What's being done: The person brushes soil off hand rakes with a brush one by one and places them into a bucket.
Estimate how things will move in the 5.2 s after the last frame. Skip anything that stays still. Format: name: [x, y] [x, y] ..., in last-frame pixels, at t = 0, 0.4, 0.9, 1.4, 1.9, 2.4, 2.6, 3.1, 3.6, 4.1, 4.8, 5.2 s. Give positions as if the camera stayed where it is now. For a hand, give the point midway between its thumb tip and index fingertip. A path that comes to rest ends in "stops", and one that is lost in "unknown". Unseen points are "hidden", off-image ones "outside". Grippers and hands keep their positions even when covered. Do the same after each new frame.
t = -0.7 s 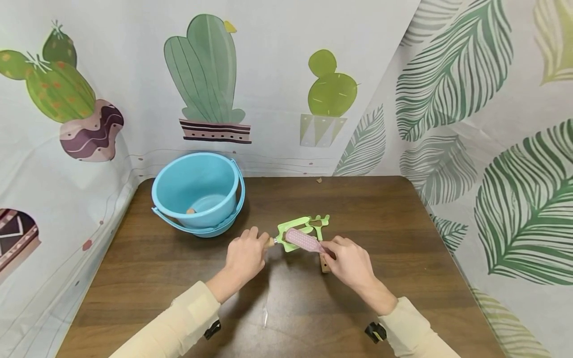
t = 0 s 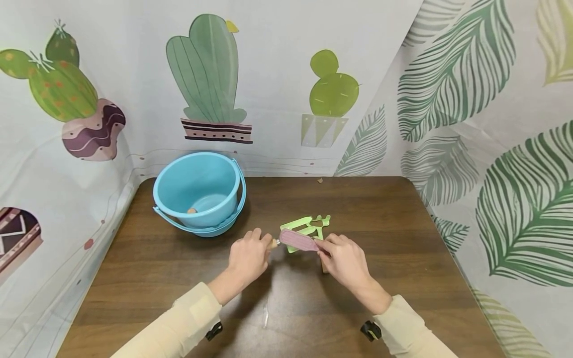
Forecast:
pink brush: [304, 243] [307, 243] [311, 240] [298, 241] [304, 240] [311, 240] [314, 240] [308, 237] [298, 242] [304, 240] [316, 235] [319, 234]
left hand: [267, 248] [267, 248] [263, 248] [266, 248] [264, 248] [261, 248] [260, 248] [261, 249] [263, 249] [260, 249] [257, 249] [255, 250]
right hand: [320, 248] [324, 247] [327, 246] [315, 246] [320, 246] [328, 246] [330, 246] [323, 244] [313, 247] [321, 244] [332, 242] [334, 241]

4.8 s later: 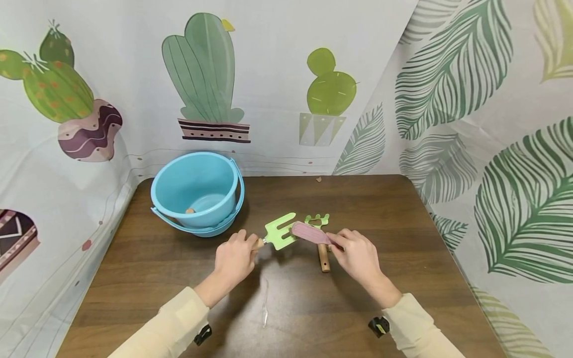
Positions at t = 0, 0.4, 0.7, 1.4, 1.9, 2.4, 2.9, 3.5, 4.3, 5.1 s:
pink brush: [314, 235] [317, 233] [308, 237] [303, 243] [310, 242] [315, 240] [308, 243] [311, 243] [323, 240] [326, 236]
right hand: [331, 241] [333, 240] [324, 243] [318, 247] [325, 246] [331, 245] [323, 247] [326, 248] [339, 246] [342, 244]

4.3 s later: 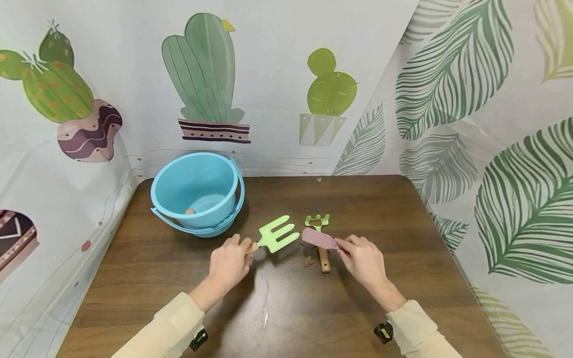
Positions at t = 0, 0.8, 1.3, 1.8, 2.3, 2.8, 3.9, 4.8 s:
pink brush: [323, 241] [326, 237] [326, 235] [325, 234] [323, 232] [320, 231] [300, 234] [298, 237]
left hand: [250, 253] [253, 252] [259, 252] [263, 252] [267, 253] [274, 252] stops
right hand: [340, 247] [343, 245] [342, 243] [341, 241] [339, 239] [334, 238] [316, 240] [313, 243]

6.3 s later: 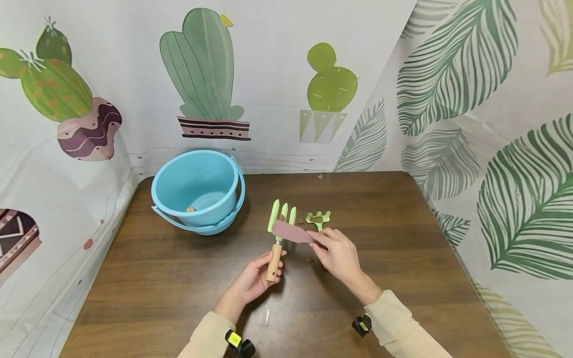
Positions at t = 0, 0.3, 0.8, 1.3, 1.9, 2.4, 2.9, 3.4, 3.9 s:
pink brush: [295, 234] [301, 235] [307, 235] [313, 235] [298, 235] [306, 236] [310, 237] [313, 238] [305, 233]
right hand: [312, 240] [316, 241] [323, 242] [328, 240] [313, 241] [320, 242] [324, 244] [329, 245] [320, 240]

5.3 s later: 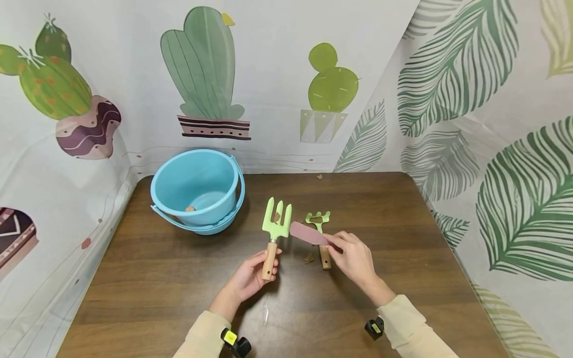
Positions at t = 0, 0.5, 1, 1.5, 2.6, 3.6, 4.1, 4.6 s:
green three-pronged hand fork with wooden handle: [274, 238] [275, 240] [282, 245] stops
pink brush: [312, 236] [311, 230] [298, 230] [304, 231] [314, 228] [307, 232] [309, 230] [317, 228]
left hand: [275, 254] [276, 256] [283, 260] stops
right hand: [328, 242] [326, 236] [314, 236] [319, 237] [329, 235] [322, 237] [325, 236] [333, 234]

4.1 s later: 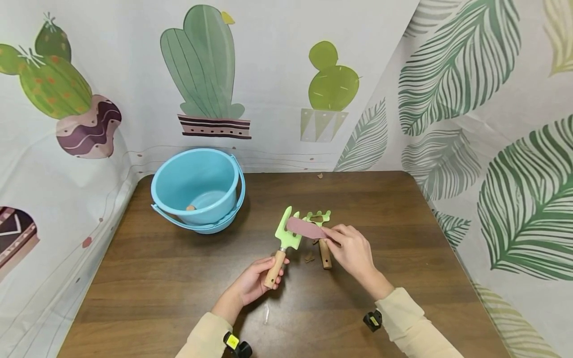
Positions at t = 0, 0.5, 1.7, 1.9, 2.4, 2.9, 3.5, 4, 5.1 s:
green three-pronged hand fork with wooden handle: [284, 247] [280, 246] [279, 246] [280, 246] [276, 247] [273, 246] [263, 238] [255, 232] [247, 222]
pink brush: [310, 230] [318, 228] [315, 229] [317, 228] [323, 223] [323, 223] [326, 223] [328, 225] [329, 227]
left hand: [283, 262] [280, 262] [279, 262] [279, 263] [277, 264] [274, 263] [263, 255] [253, 247] [237, 232]
right hand: [326, 236] [333, 233] [331, 235] [333, 234] [340, 230] [339, 230] [342, 231] [343, 233] [345, 235]

